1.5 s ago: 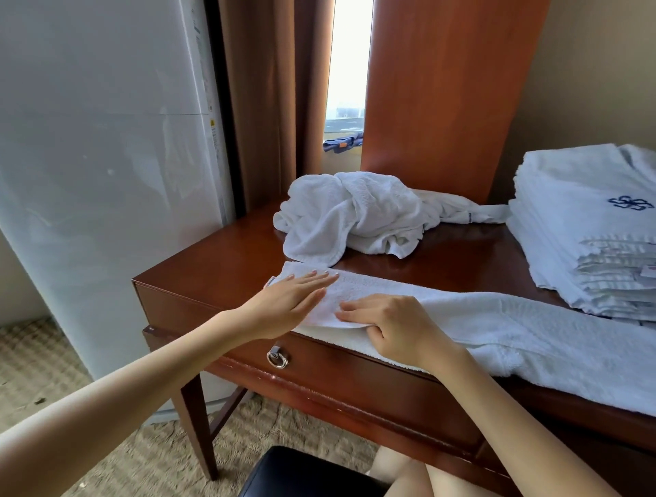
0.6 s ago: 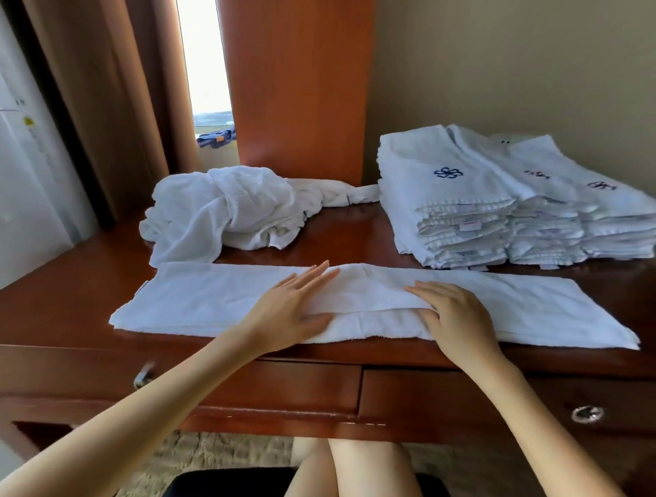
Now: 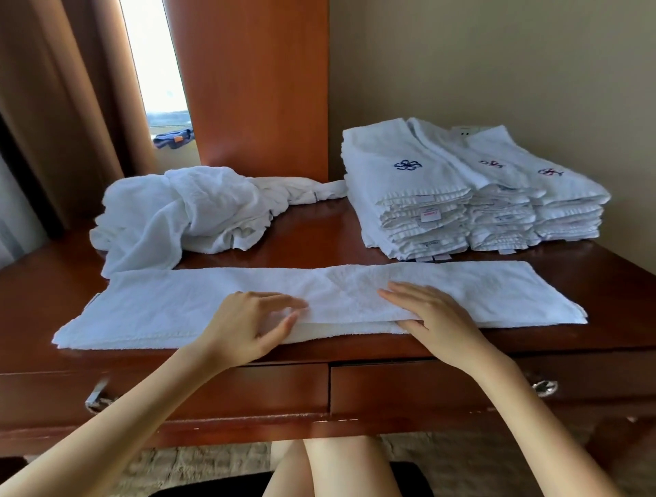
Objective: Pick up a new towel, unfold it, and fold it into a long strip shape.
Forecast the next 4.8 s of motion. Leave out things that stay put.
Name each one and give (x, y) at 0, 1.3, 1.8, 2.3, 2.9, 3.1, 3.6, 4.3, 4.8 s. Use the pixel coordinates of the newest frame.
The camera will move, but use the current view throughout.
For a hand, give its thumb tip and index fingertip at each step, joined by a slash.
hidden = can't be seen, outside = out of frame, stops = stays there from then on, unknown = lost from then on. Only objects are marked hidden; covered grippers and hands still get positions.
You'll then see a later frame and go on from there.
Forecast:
white towel with red flower logo: (333, 298) (318, 300) (310, 298) (327, 295) (304, 296) (342, 298) (357, 295) (382, 297) (386, 295)
left hand: (296, 310)/(311, 300) (438, 295)/(433, 269) (397, 323)/(398, 277) (429, 322)/(426, 280) (386, 293)/(387, 272) (326, 291)/(327, 267) (147, 305)/(118, 302) (217, 235)/(208, 219) (262, 302)/(222, 244)
right hand: (393, 316)/(376, 286) (431, 273)/(422, 262) (520, 268)/(522, 253) (568, 279)/(591, 285) (569, 277)/(585, 255) (445, 252)/(437, 241) (192, 318)/(214, 286) (212, 281)/(229, 252) (261, 241)/(261, 246)

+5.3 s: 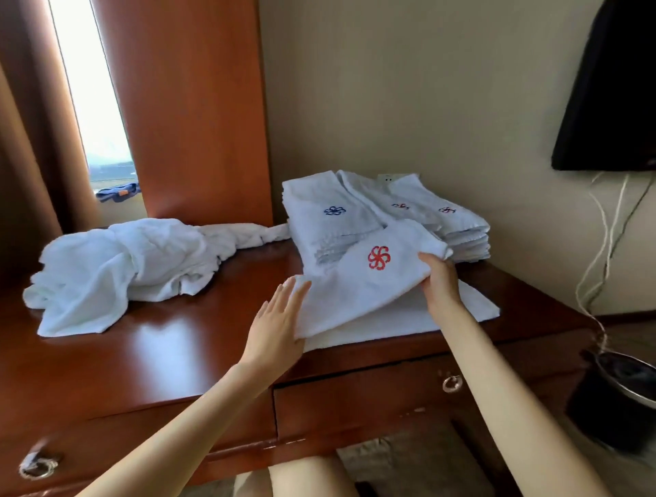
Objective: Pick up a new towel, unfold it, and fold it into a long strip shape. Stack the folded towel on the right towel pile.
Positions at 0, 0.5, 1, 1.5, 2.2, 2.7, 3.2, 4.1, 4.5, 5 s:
white towel with red flower logo: (369, 292) (392, 306) (395, 306) (399, 314) (391, 310) (430, 224) (459, 167) (443, 204) (441, 205) (431, 189)
left hand: (295, 334)/(305, 279) (311, 327)/(317, 280) (316, 338)/(366, 304) (357, 313)/(354, 291) (338, 310)/(322, 305) (412, 157)/(419, 138) (419, 128)/(389, 126) (403, 191)/(408, 183) (402, 192)/(405, 185) (350, 202)/(350, 198)
right hand: (415, 254)/(413, 246) (443, 272)/(445, 251) (470, 276)/(456, 270) (376, 283)/(368, 277) (427, 287)/(435, 267) (428, 204)/(428, 197) (455, 140)/(453, 132) (411, 189)/(408, 187) (409, 202)/(409, 193) (412, 201)/(411, 206)

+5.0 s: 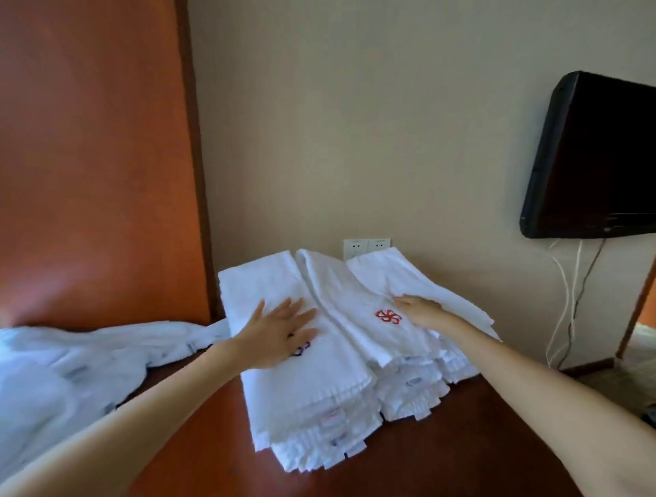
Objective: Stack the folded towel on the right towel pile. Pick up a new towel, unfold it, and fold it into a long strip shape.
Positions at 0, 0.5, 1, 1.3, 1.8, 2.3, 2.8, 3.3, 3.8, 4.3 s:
white towel with red flower logo: (420, 290) (404, 278) stops
white towel with blue flower logo: (62, 379) (37, 409) (33, 411) (18, 413) (78, 436) (111, 494) (136, 488) (135, 490) outside outside
crumpled white towel: (15, 415) (15, 415) outside outside outside outside outside outside hidden hidden
left hand: (315, 327)/(314, 306) outside outside outside outside outside outside outside outside outside
right hand: (394, 300)/(391, 301) (90, 452)/(77, 434) outside/(40, 385) outside/(3, 429) (156, 478)/(155, 448) outside outside outside outside outside

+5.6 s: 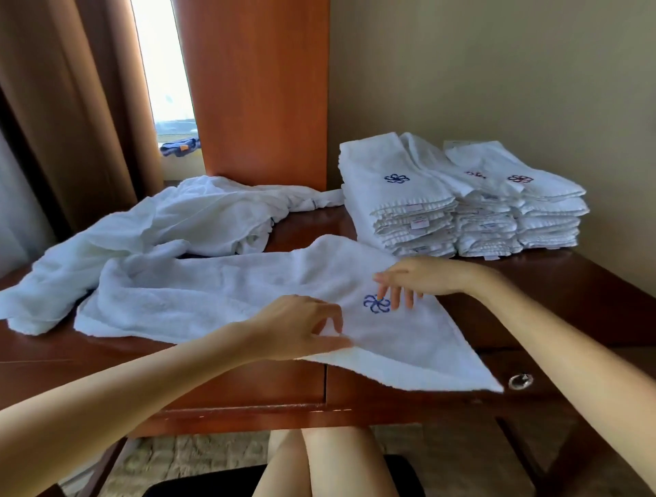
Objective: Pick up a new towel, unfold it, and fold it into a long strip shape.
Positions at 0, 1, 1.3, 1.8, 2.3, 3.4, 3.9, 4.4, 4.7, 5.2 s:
white towel with blue flower logo: (287, 297) (261, 304) (263, 300) (278, 308) (281, 309) (323, 291) (331, 297) (314, 300) (298, 311) (316, 298)
left hand: (351, 336)/(342, 325) (356, 297)/(356, 273) (332, 352)/(342, 335) (299, 299)/(297, 305) (316, 308)/(318, 310) (194, 310)/(203, 300) unknown
right hand: (369, 278)/(378, 305) (411, 358)/(406, 314) (432, 328)/(437, 337) (419, 280)/(413, 285) (434, 291)/(437, 310) (401, 298)/(393, 281) (222, 325)/(211, 302) (190, 285)/(205, 292) (187, 316)/(209, 323) (199, 276)/(223, 285)

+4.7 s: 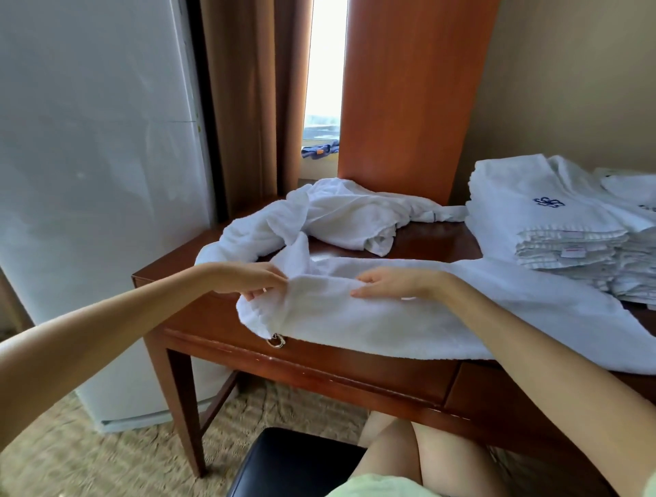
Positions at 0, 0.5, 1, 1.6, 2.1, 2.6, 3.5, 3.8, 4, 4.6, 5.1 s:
white towel with blue flower logo: (441, 310) (450, 303) (432, 308) (430, 309) (410, 307) (406, 308) (410, 311) (424, 311) (430, 309) (413, 300) (418, 311)
left hand: (289, 292)/(294, 298) (298, 252)/(295, 257) (270, 297)/(273, 302) (265, 273)/(264, 254) (253, 338)/(235, 318) (217, 303)/(223, 289) (232, 302)/(233, 287) (299, 282)/(302, 258) (334, 298)/(332, 275) (362, 277)/(371, 268) (467, 321)/(456, 314)
right hand: (348, 291)/(359, 302) (352, 262)/(360, 274) (367, 302)/(373, 311) (345, 299)/(350, 289) (268, 297)/(257, 283) (280, 300)/(267, 281) (319, 291)/(308, 287) (324, 292)/(312, 281) (388, 285)/(378, 275) (585, 320)/(578, 306) (624, 363)/(623, 353)

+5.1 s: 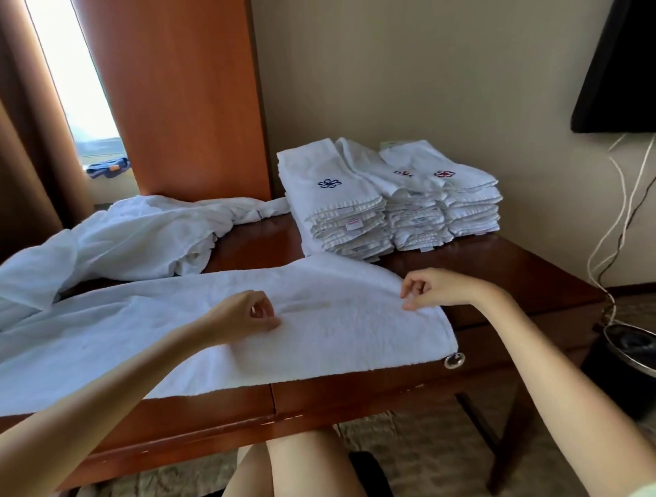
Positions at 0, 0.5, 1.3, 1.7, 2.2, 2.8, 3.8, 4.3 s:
white towel with blue flower logo: (226, 330) (229, 329) (232, 326) (242, 331) (265, 313) (262, 314) (249, 325) (267, 312)
left hand: (279, 320)/(268, 318) (271, 297)/(267, 297) (336, 307)/(337, 285) (313, 273)/(306, 252) (312, 255)/(303, 253) (322, 277)/(316, 269) (339, 322)/(334, 317) (172, 299)/(176, 286)
right hand: (400, 309)/(400, 300) (394, 281)/(400, 285) (373, 284)/(374, 275) (373, 261)/(382, 267) (392, 226)/(399, 230) (420, 250)/(411, 248) (359, 292)/(359, 273) (377, 271)/(373, 254)

